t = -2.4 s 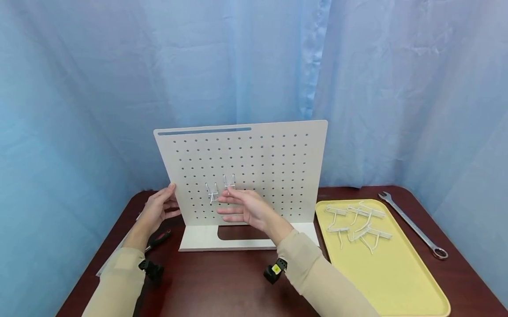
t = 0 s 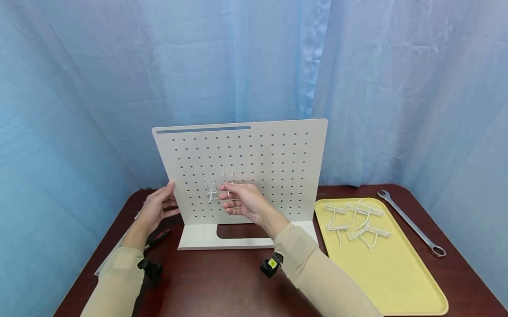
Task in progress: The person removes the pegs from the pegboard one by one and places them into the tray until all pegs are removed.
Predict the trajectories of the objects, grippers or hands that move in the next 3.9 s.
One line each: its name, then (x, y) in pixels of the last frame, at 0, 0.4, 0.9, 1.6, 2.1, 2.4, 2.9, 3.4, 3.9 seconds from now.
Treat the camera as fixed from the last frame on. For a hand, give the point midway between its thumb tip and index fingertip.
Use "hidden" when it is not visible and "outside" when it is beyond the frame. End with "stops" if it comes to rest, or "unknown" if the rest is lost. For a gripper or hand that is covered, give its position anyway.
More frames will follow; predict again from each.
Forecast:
white pegboard hook: (228, 183) (229, 183) (234, 186) (248, 185) (275, 192) (299, 200) (338, 218) (354, 236) (352, 246)
right hand: (226, 187) (227, 188) (233, 190) (247, 190) (275, 197) (298, 208) (334, 225) (350, 242) (353, 253)

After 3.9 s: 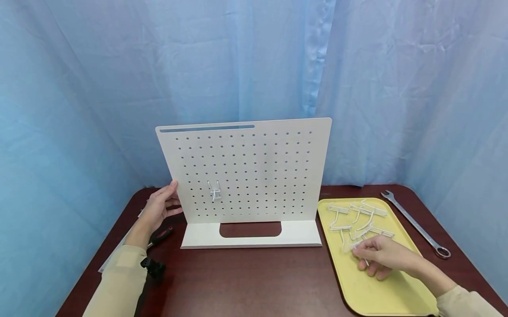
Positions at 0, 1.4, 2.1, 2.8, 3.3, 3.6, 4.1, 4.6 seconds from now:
right hand: (356, 253) (360, 253) (357, 233) (318, 196) (277, 182) (259, 183) (231, 189) (220, 196)

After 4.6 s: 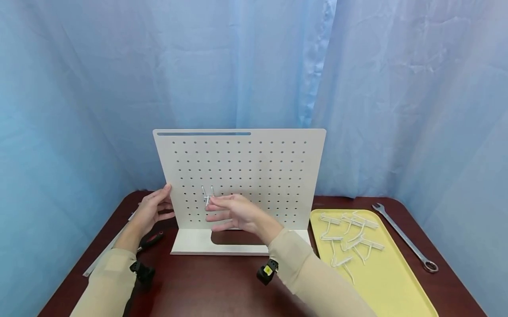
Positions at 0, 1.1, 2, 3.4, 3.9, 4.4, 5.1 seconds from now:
white pegboard hook: (209, 196) (208, 197) (208, 196) (206, 196) (206, 196) (209, 197) (222, 197)
right hand: (213, 201) (206, 201) (207, 199) (204, 201) (203, 201) (205, 204) (219, 205)

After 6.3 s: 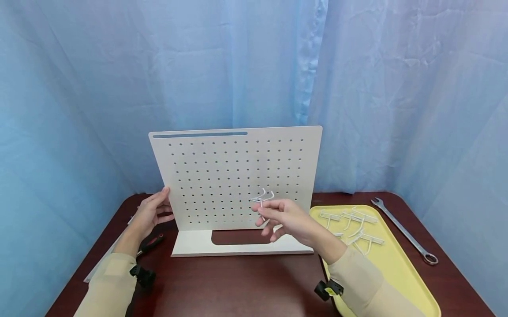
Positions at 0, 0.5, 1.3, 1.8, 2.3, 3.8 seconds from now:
white pegboard hook: (263, 198) (286, 202) (336, 206) (370, 225) (377, 247) (372, 255)
right hand: (259, 209) (283, 213) (335, 217) (370, 234) (378, 255) (383, 257)

